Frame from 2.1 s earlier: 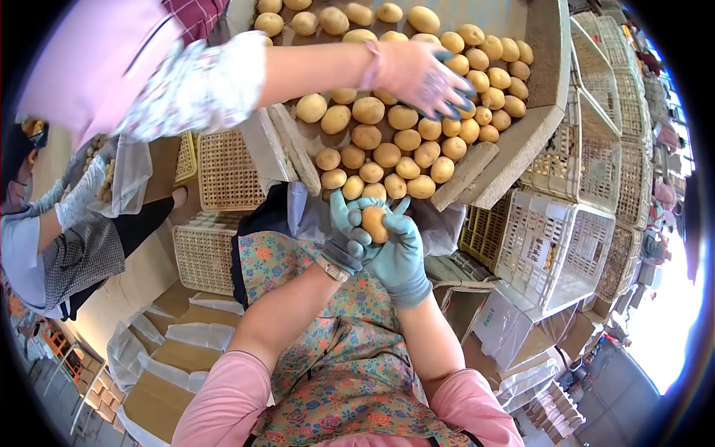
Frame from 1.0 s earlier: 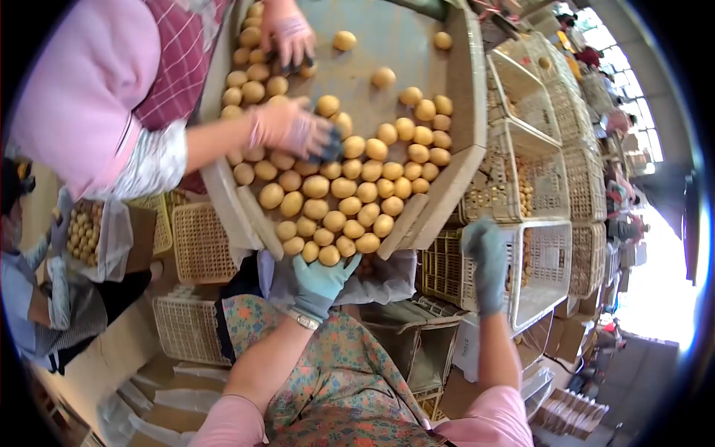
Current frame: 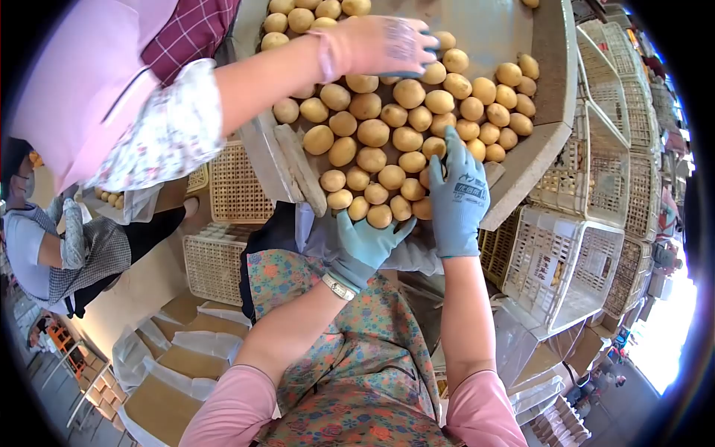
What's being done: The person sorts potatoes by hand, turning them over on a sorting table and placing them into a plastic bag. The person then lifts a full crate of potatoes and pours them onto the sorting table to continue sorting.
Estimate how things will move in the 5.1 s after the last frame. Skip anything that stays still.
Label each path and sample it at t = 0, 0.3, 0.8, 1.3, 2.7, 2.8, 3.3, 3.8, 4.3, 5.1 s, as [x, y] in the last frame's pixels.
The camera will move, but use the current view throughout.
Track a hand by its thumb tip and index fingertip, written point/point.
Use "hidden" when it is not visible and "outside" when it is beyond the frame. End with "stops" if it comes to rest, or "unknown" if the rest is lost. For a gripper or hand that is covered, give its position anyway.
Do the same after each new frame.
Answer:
oval yellow potato: [435, 149] [435, 149] [430, 148] [423, 178] hidden hidden hidden hidden hidden hidden
round tan potato: hidden hidden hidden hidden [377, 194] [377, 194] [375, 194] [380, 217] [467, 324] hidden
left hand: [342, 195]/[385, 180] [344, 195]/[384, 181] [343, 197]/[384, 183] [344, 199]/[383, 185] [344, 199]/[381, 183] [345, 199]/[383, 183] [344, 208]/[375, 196] [344, 212]/[385, 200] [346, 198]/[381, 183] [356, 209]/[382, 189]
right hand: [436, 160]/[450, 130] [428, 164]/[445, 130] [428, 160]/[439, 120] [420, 192]/[443, 151] [500, 166]/[479, 141] [452, 195]/[439, 176] [365, 208]/[387, 186] [376, 236]/[400, 195] [461, 324]/[472, 312] [382, 219]/[398, 184]

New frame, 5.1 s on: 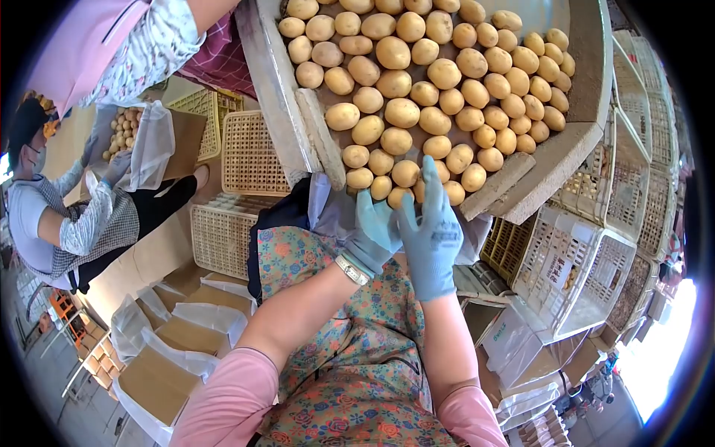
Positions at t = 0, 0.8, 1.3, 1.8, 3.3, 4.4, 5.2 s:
round brownish potato: [399, 198] [395, 201] [404, 214] hidden hidden hidden hidden
oval golden potato: hidden hidden hidden hidden hidden [385, 162] [409, 198]
left hand: [376, 188]/[406, 169] [454, 128]/[498, 133] [401, 158]/[425, 148] [397, 194]/[413, 177] [350, 178]/[393, 164] [361, 174]/[401, 164] [367, 179]/[397, 178]
right hand: [405, 200]/[426, 165] [426, 198]/[386, 193] [419, 196]/[398, 186] [353, 175]/[355, 160] [384, 173]/[408, 143] [466, 304]/[475, 295] [438, 190]/[405, 171]

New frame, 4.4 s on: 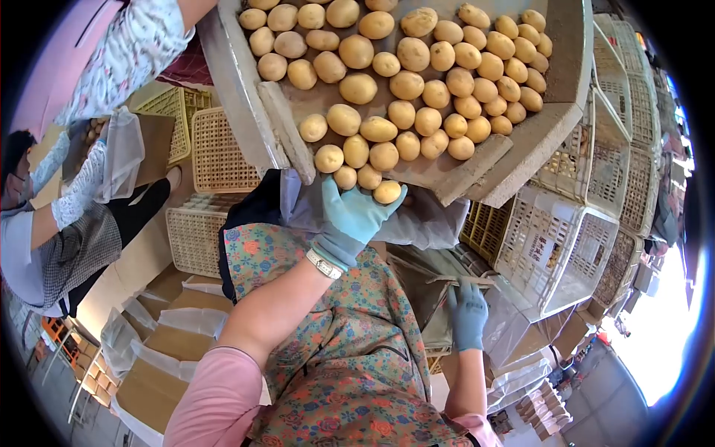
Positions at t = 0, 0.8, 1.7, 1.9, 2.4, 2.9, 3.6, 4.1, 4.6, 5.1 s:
oval golden potato: [355, 151] [382, 187] [393, 233] [390, 230] hidden hidden hidden hidden hidden hidden
left hand: [331, 165]/[372, 151] [337, 169]/[368, 167] [334, 179]/[382, 171] [338, 168]/[387, 169] [331, 159]/[367, 141] [339, 177]/[357, 156] [321, 167]/[362, 146] [323, 170]/[346, 157] [335, 135]/[374, 113] [338, 170]/[372, 158]
right hand: [449, 288]/[457, 279] [412, 178]/[376, 159] [416, 214]/[380, 210] [393, 207]/[376, 205] [431, 291]/[436, 291] [322, 162]/[314, 125] [444, 185]/[445, 157] [403, 172]/[405, 146] [333, 170]/[324, 132] [402, 210]/[382, 179]

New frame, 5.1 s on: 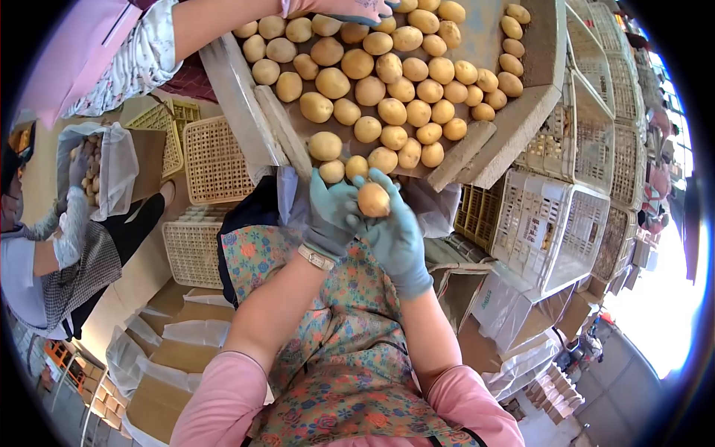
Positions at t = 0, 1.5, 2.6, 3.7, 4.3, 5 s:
round tan potato: [373, 200] [384, 215] hidden hidden hidden hidden
small yellow potato: hidden hidden hidden [360, 176] [339, 185] [391, 220]
left hand: [331, 167]/[362, 153] [319, 160]/[363, 142] [321, 164]/[355, 148] [322, 166]/[358, 149] [322, 176]/[353, 166] [333, 165]/[369, 147]
right hand: [394, 197]/[373, 171] [383, 218]/[395, 192] [378, 151]/[417, 127] [382, 196]/[391, 169] [337, 197]/[350, 164] [417, 218]/[389, 210]

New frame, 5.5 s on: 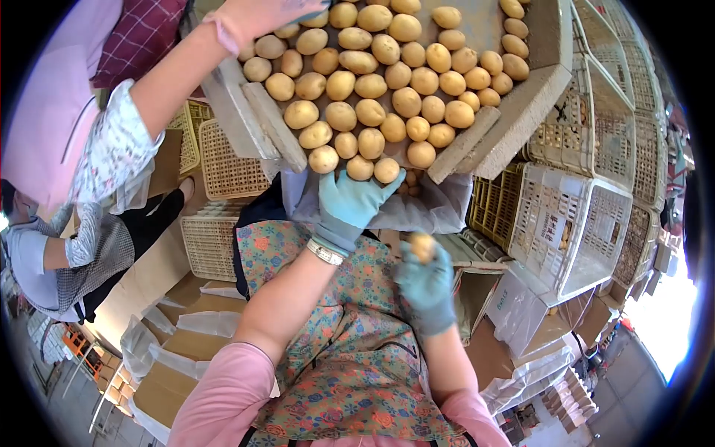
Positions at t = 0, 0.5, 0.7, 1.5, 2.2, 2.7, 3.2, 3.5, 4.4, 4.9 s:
left hand: [336, 156]/[365, 136] [329, 156]/[362, 136] [321, 170]/[352, 135] [331, 154]/[372, 137] [326, 157]/[368, 136] [330, 154]/[369, 137] [321, 163]/[344, 141] [316, 158]/[348, 140] [319, 157]/[354, 139] [325, 159]/[360, 143]
right hand: [446, 245]/[426, 233] [467, 255]/[475, 233] [327, 182]/[331, 145] [548, 295]/[547, 280] [391, 163]/[408, 127] [444, 286]/[458, 272] [329, 160]/[309, 135] [408, 143]/[421, 118] [394, 225]/[389, 204] [373, 181]/[395, 154]

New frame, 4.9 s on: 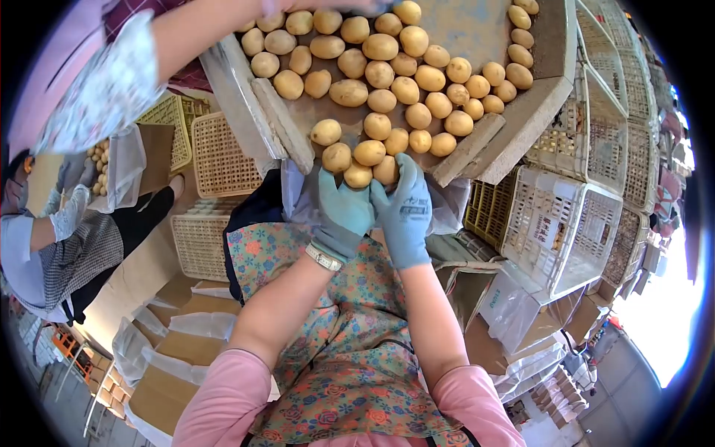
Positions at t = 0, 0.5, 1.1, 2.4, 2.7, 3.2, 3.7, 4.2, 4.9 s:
round pale potato: [385, 170] [405, 203] [404, 197] hidden hidden hidden hidden hidden hidden
long tan potato: hidden hidden hidden hidden hidden hidden [366, 147] [394, 199] hidden
left hand: [330, 160]/[365, 144] [333, 142]/[381, 125] [333, 169]/[375, 169] [336, 152]/[376, 134] [331, 155]/[375, 134] [349, 168]/[371, 144] [338, 156]/[374, 140] [335, 156]/[379, 143] [333, 153]/[374, 136]
right hand: [377, 183]/[401, 156] [425, 197]/[386, 180] [428, 187]/[386, 176] [542, 295]/[538, 288] [402, 158]/[404, 127] [337, 144]/[332, 108] [406, 150]/[376, 124] [424, 202]/[389, 182] [420, 273]/[419, 257]

